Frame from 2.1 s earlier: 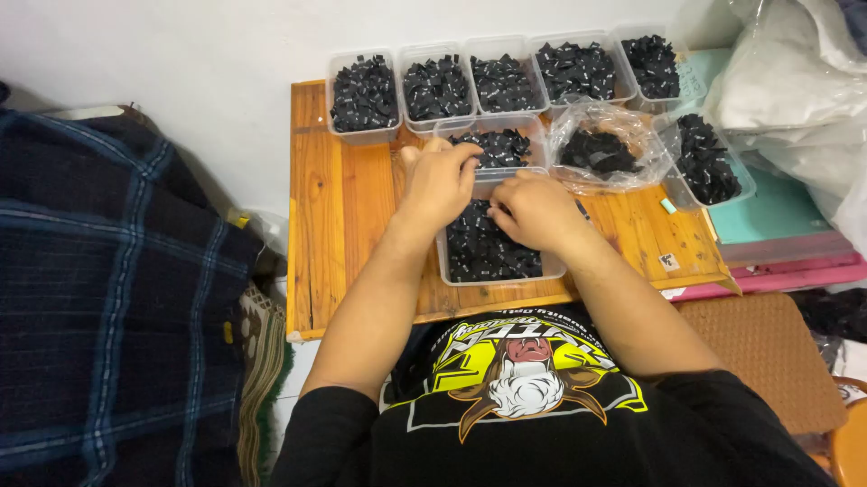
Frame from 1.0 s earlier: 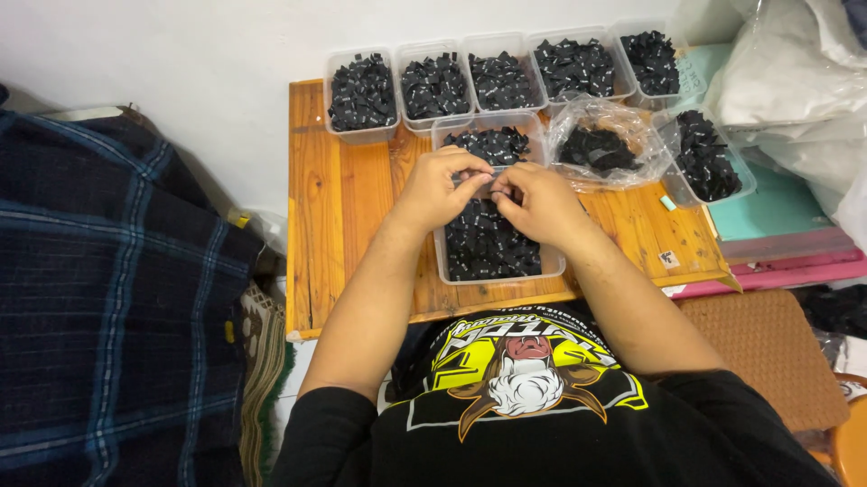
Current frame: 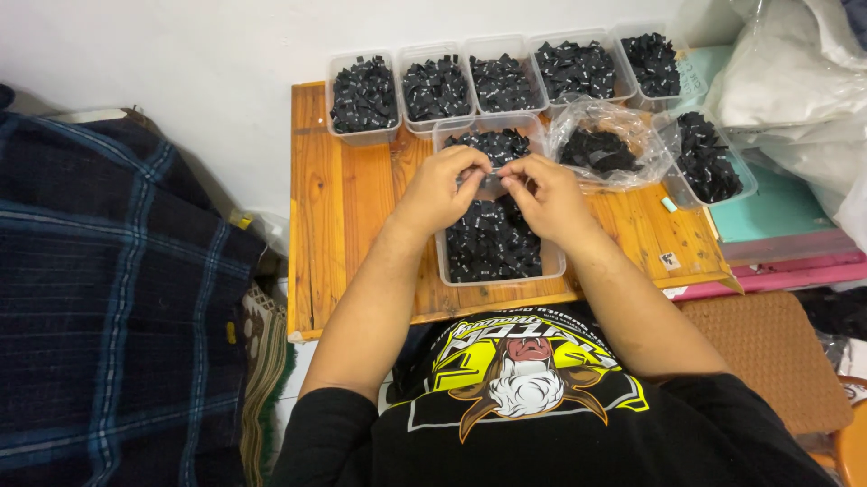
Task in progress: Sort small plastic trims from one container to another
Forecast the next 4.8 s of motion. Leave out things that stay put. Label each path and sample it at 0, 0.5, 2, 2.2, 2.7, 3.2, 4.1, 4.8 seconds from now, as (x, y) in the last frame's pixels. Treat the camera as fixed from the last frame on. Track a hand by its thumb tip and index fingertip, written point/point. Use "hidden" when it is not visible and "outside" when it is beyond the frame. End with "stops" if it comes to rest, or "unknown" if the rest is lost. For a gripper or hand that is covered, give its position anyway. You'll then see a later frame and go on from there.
left hand: (483, 171)/(492, 169) (502, 191)/(501, 180) (488, 170)/(496, 161) (497, 191)/(501, 180) (492, 188)/(500, 178) stops
right hand: (504, 180)/(501, 174) (506, 187)/(504, 173) (492, 217)/(494, 207) (498, 207)/(501, 199) (496, 193)/(505, 194) (491, 199)/(503, 171) (497, 188)/(502, 186) (496, 189)/(501, 189)

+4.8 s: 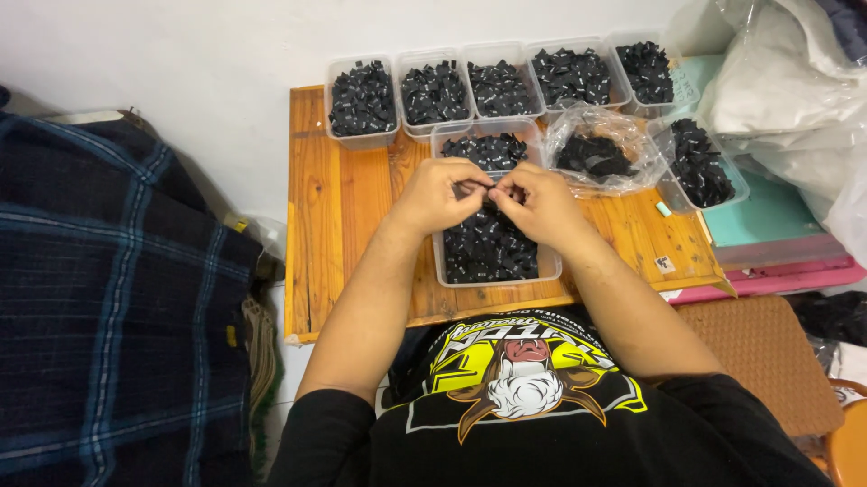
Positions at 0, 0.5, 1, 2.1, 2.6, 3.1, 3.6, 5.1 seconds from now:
small black plastic trim: (489, 189) (481, 170) hidden hidden hidden hidden hidden hidden
left hand: (486, 190)/(494, 185) (481, 173)/(486, 165) (475, 173)/(475, 148) (492, 198)/(496, 193) (487, 194)/(495, 194) (483, 179)/(496, 179) (487, 182)/(496, 180) (491, 202)/(491, 190)
right hand: (494, 193)/(499, 193) (487, 206)/(491, 201) (484, 222)/(484, 200) (495, 202)/(496, 178) (490, 206)/(486, 164) (490, 201)/(490, 193) (492, 202)/(491, 194) (485, 214)/(497, 207)

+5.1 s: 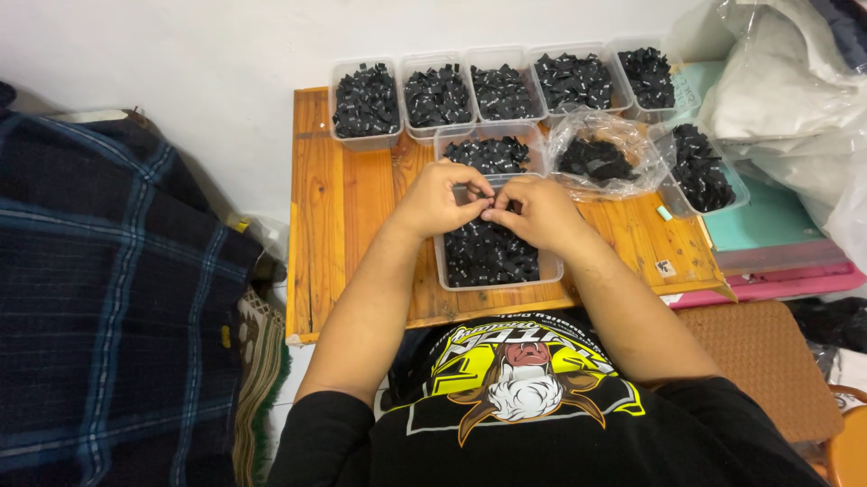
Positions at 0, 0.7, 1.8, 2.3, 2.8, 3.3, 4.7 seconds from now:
small black plastic trim: (492, 203) (491, 191) (492, 178) (493, 185) (473, 162) hidden hidden
left hand: (493, 205)/(494, 194) (489, 190)/(491, 181) (488, 182)/(494, 172) (490, 189)/(491, 182) (470, 168)/(472, 162) (479, 176)/(479, 160) (481, 176)/(489, 175)
right hand: (487, 217)/(499, 210) (492, 202)/(498, 197) (500, 186)/(498, 184) (500, 188)/(499, 187) (483, 220)/(487, 206) (492, 227)/(497, 223) (498, 226)/(501, 221)

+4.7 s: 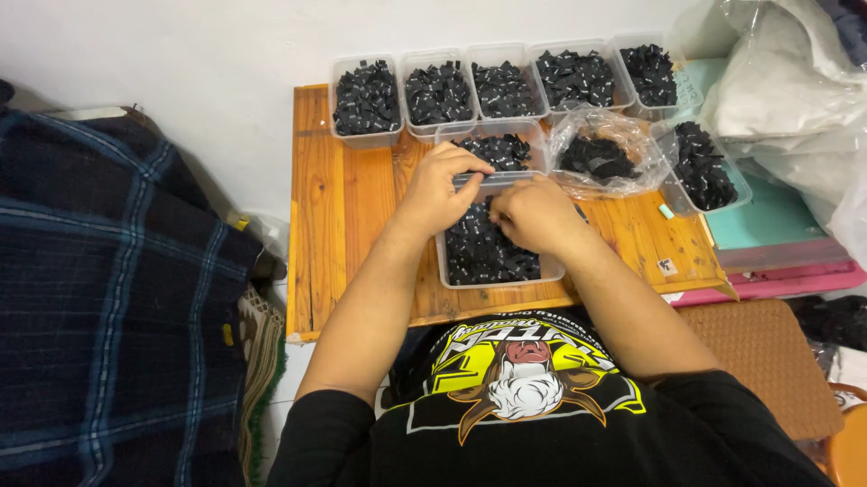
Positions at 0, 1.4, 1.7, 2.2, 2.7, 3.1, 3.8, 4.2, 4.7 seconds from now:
left hand: (482, 174)/(490, 174) (468, 164)/(466, 158) (463, 164)/(467, 156) (474, 171)/(481, 156) (485, 199)/(492, 192) (486, 206)/(491, 191) (486, 193)/(493, 182) (491, 201)/(494, 183) (489, 192)/(490, 181)
right hand: (499, 225)/(502, 220) (487, 217)/(493, 204) (486, 222)/(491, 210) (497, 230)/(496, 224) (492, 208)/(501, 205) (494, 201)/(503, 203) (491, 199)/(506, 190) (497, 197)/(499, 192) (494, 207)/(495, 188)

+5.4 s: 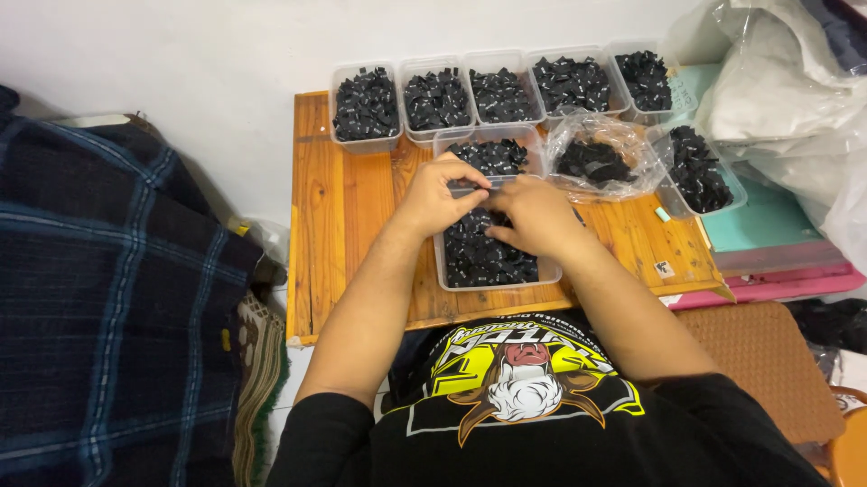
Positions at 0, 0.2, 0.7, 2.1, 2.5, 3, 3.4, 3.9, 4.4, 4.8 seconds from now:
small black plastic trim: hidden hidden hidden (495, 202) (468, 158) hidden hidden hidden hidden hidden
left hand: (486, 195)/(486, 186) (487, 195)/(487, 189) (487, 188)/(491, 187) (490, 204)/(490, 199) (465, 164)/(470, 157) (479, 181)/(478, 155) (493, 200)/(495, 186) (492, 198)/(494, 190) (490, 202)/(495, 190) (473, 178)/(482, 186)
right hand: (492, 228)/(494, 213) (497, 241)/(504, 229) (498, 233)/(502, 228) (496, 212)/(500, 198) (489, 220)/(495, 207) (490, 245)/(493, 217) (494, 221)/(500, 215) (496, 202)/(492, 195) (494, 206)/(502, 192) (493, 246)/(496, 218)

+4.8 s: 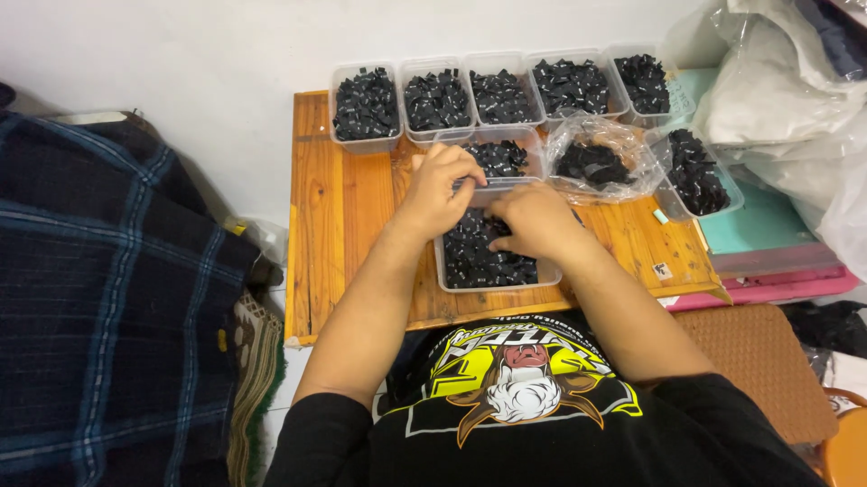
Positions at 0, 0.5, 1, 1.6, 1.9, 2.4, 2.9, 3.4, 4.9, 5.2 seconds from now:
small black plastic trim: hidden (487, 204) (496, 200) (491, 200) (492, 196) (492, 194) (492, 196) (467, 162) hidden hidden
left hand: (473, 180)/(483, 187) (481, 198)/(484, 199) (494, 211)/(491, 200) (489, 205)/(486, 199) (492, 202)/(488, 197) (489, 199)/(486, 191) (491, 205)/(492, 192) (474, 170)/(468, 162) (494, 199)/(493, 187) (490, 193)/(496, 182)
right hand: (493, 247)/(496, 219) (490, 216)/(492, 206) (500, 208)/(499, 192) (496, 217)/(492, 188) (493, 206)/(495, 201) (496, 203)/(496, 195) (497, 203)/(496, 195) (488, 216)/(495, 206) (500, 200)/(494, 182) (500, 201)/(503, 182)

